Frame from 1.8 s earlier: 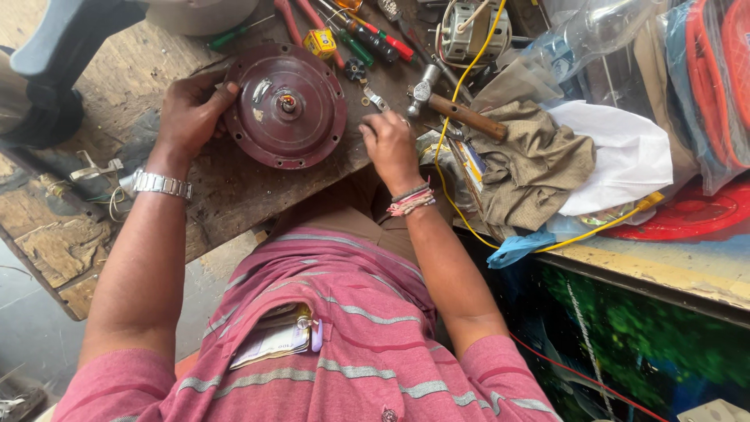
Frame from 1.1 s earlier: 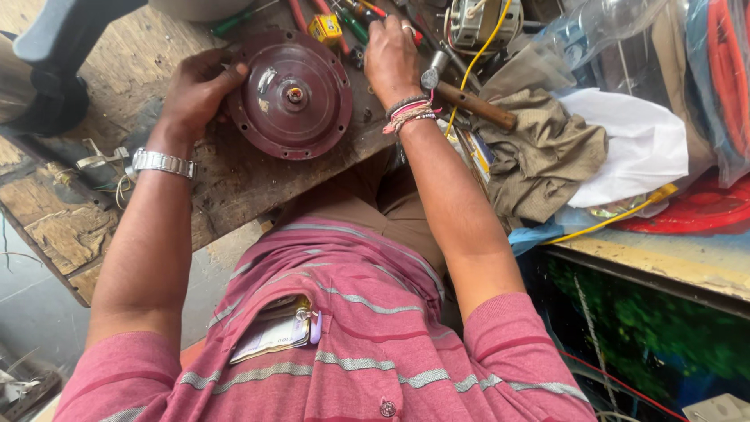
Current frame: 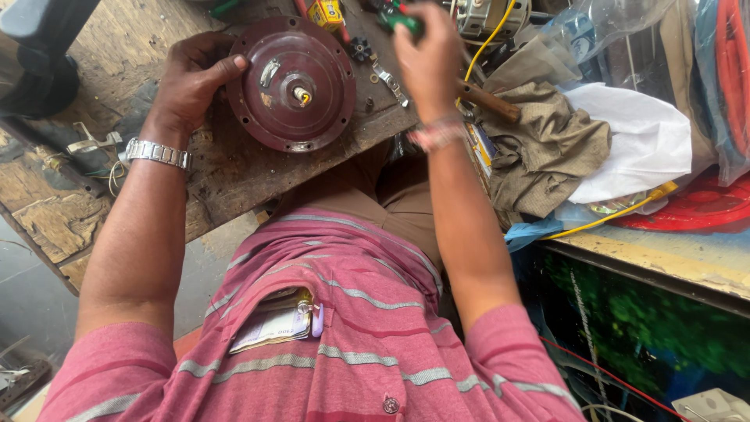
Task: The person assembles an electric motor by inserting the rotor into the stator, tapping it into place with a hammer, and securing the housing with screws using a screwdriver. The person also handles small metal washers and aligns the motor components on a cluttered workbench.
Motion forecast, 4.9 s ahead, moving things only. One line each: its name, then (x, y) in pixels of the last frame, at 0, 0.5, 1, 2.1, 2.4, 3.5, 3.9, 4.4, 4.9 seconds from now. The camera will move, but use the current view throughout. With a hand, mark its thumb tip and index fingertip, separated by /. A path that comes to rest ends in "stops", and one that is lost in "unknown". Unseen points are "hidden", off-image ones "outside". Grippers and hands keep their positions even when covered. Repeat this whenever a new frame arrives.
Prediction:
small green-handled screwdriver: (401, 22) (378, 114) hidden (365, 126) (369, 108) (384, 44) stops
left hand: (244, 62)/(242, 44) (244, 61)/(242, 44) (244, 63)/(246, 44) (243, 62)/(240, 31) stops
right hand: (401, 24)/(408, 14) (383, 111)/(387, 99) (343, 144)/(342, 133) (359, 132)/(364, 119) (341, 147)/(335, 137) (391, 65)/(397, 52) (358, 116)/(363, 105) (344, 130)/(341, 119) (342, 127)/(345, 119)

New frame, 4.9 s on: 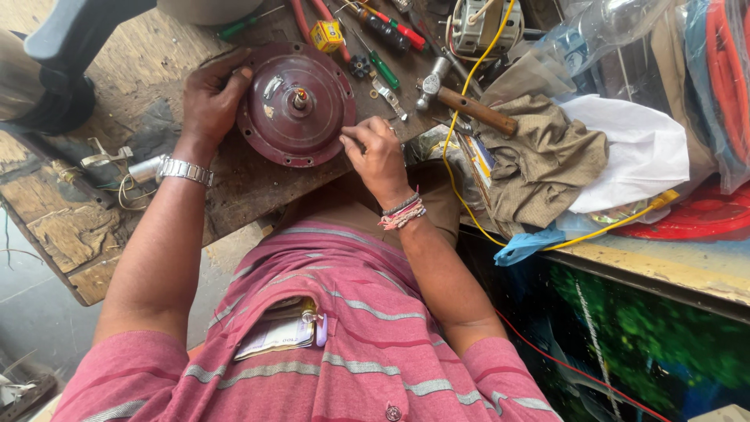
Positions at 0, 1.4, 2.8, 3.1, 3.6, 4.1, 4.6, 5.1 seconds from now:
wooden-handled ball-peen hammer: (462, 103) (462, 103) (451, 92) (445, 96) (373, 174) (387, 164) (455, 99) (461, 102)
right hand: (342, 139)/(344, 131) (344, 142)/(345, 133) (442, 100)/(447, 82) (439, 115)/(442, 97) (365, 184)/(359, 164) (381, 178)/(378, 157) (434, 111)/(434, 93) (342, 133)/(355, 126)

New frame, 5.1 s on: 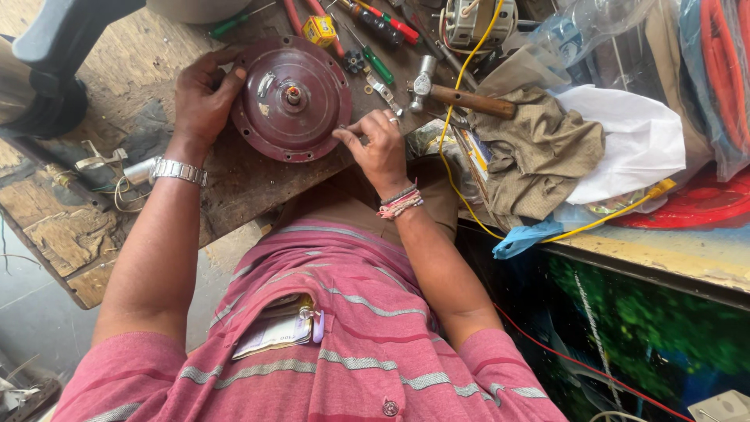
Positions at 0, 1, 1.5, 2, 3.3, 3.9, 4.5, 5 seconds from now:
round maroon motor housing: (291, 100) (294, 101) (293, 102) (287, 105) (300, 114) (300, 114) (300, 114) (292, 117)
left hand: (241, 72)/(238, 50) (244, 74)/(241, 55) (242, 73)/(240, 51) (232, 89)/(226, 72) (177, 237)/(175, 233) (185, 233)/(174, 235) (224, 167)/(218, 161) (238, 160)/(238, 140)
right hand: (338, 132)/(350, 126) (303, 120)/(305, 81) (274, 117)/(304, 75) (318, 161)/(322, 117) (289, 221)/(283, 211) (289, 221)/(282, 210) (287, 176)/(279, 160) (299, 179)/(280, 152)

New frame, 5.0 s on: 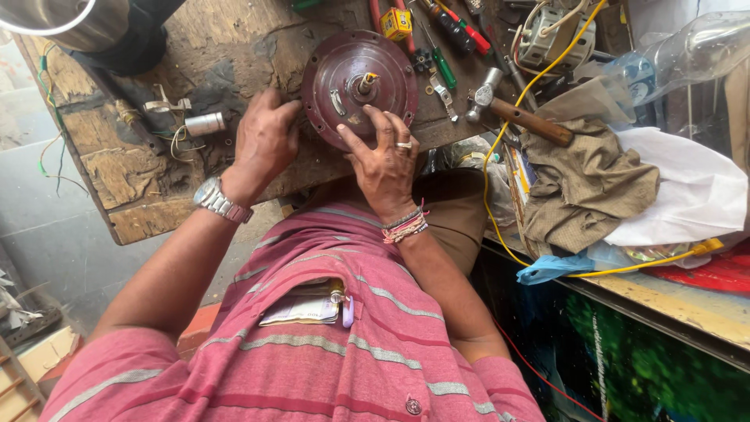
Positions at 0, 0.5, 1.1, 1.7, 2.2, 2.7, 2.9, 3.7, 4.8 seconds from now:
left hand: (295, 122)/(301, 102) (294, 129)/(292, 116) (314, 43)/(312, 33) (323, 49)/(321, 46) (322, 49)/(321, 42) (320, 55)/(319, 45) (320, 61)/(320, 49) (321, 66)/(321, 52) (319, 60)/(319, 44)
right hand: (350, 154)/(341, 123) (323, 152)/(315, 129) (330, 162)/(325, 153) (388, 145)/(386, 131) (365, 147)/(365, 134) (370, 138)/(380, 133) (368, 141)/(379, 136) stops

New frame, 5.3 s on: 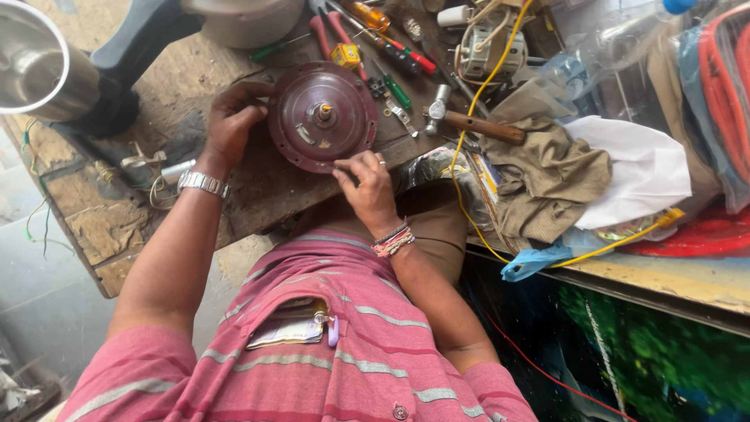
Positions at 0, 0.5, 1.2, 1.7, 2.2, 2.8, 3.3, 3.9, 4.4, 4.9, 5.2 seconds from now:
black-handled screwdriver: (396, 55) (396, 55) (396, 55) (396, 55) (396, 55) (396, 55) (397, 47) (452, 82) (423, 105) (414, 49) (402, 117)
left hand: (263, 110)/(270, 91) (276, 108)/(275, 93) (278, 100)/(277, 88) (278, 97)/(271, 83) (275, 98)/(278, 85) (279, 102)/(279, 87) (279, 103)/(276, 87) (272, 108)/(269, 84) (269, 110)/(269, 96) stops
right hand: (334, 172)/(340, 164) (335, 172)/(343, 161) (341, 166)/(346, 159) (342, 165)/(347, 158) (342, 166)/(345, 156) (349, 159)/(361, 147) (407, 70)/(416, 47) (456, 86)/(469, 54) (406, 112)/(433, 62) (398, 61)/(429, 10) (384, 127)/(416, 79)

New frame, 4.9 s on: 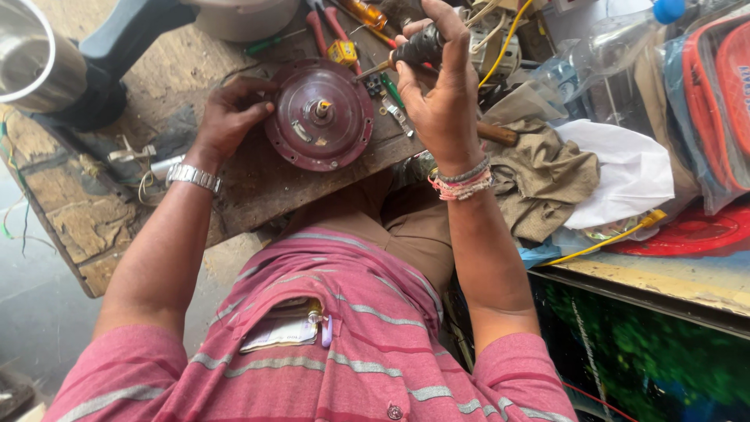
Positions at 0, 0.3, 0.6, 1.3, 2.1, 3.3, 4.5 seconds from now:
round maroon motor housing: (318, 116) (317, 120) (316, 120) (313, 125) (312, 135) stops
black-handled screwdriver: (412, 50) (397, 118) (348, 95) (286, 71) (278, 88) (284, 96) hidden
left hand: (269, 108)/(272, 91) (266, 113)/(268, 101) (266, 118)/(268, 99) (269, 114)/(270, 100) (267, 119)/(268, 99) (267, 123)/(271, 108) (268, 120)/(271, 107)
right hand: (398, 62)/(430, 13) (384, 127)/(418, 80) (334, 106)/(363, 59) (275, 85)/(301, 30) (265, 94)/(258, 37) (272, 102)/(268, 46) (239, 107)/(207, 50)

